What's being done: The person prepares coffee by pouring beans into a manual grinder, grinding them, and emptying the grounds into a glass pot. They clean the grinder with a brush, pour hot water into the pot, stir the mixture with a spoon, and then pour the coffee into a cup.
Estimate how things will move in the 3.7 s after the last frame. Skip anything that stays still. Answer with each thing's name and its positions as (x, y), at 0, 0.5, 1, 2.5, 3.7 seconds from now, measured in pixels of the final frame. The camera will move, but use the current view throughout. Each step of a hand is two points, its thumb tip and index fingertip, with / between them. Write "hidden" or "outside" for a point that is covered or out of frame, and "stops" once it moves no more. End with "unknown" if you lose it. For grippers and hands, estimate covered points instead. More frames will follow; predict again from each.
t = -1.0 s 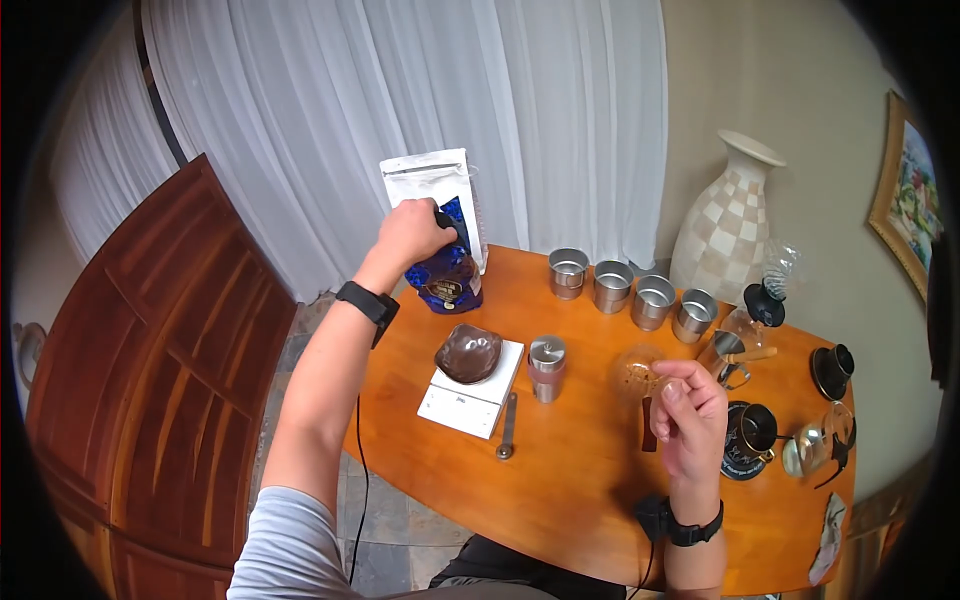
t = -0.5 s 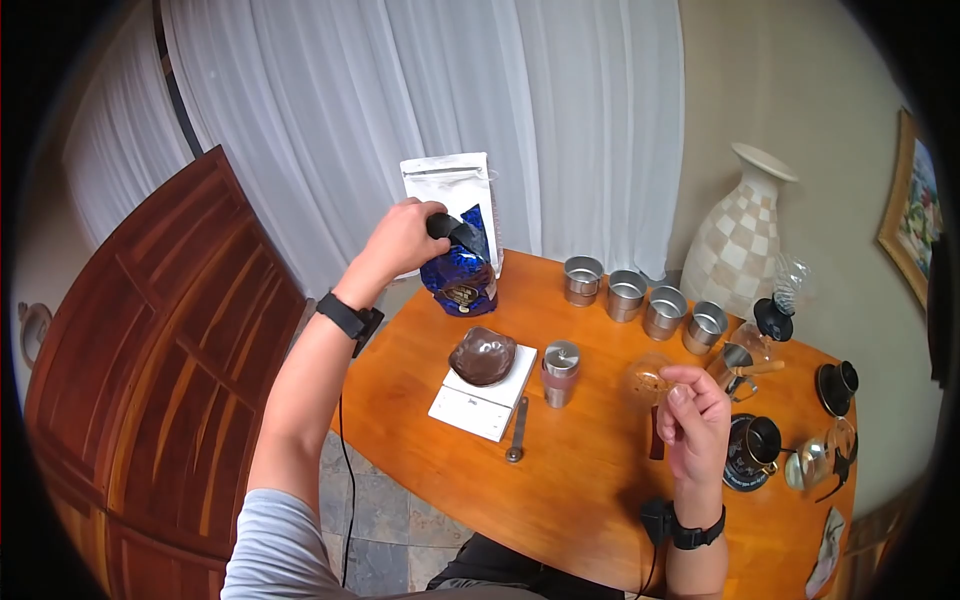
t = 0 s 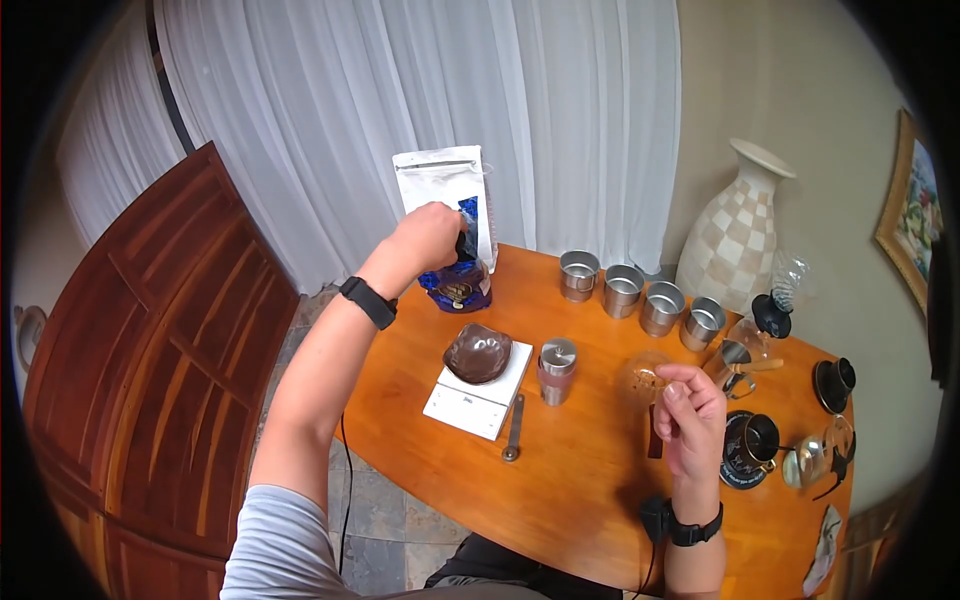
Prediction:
blue foil coffee bag: (458, 270) (460, 275) (460, 278) (494, 311) (542, 406)
left hand: (444, 254)/(459, 234) (436, 271)/(453, 249) (443, 280)/(452, 247) (489, 275)/(485, 248) (567, 493)/(591, 468)
right hand: (668, 387)/(659, 372) (656, 388)/(647, 374) (657, 387)/(648, 372) outside/(644, 588) outside

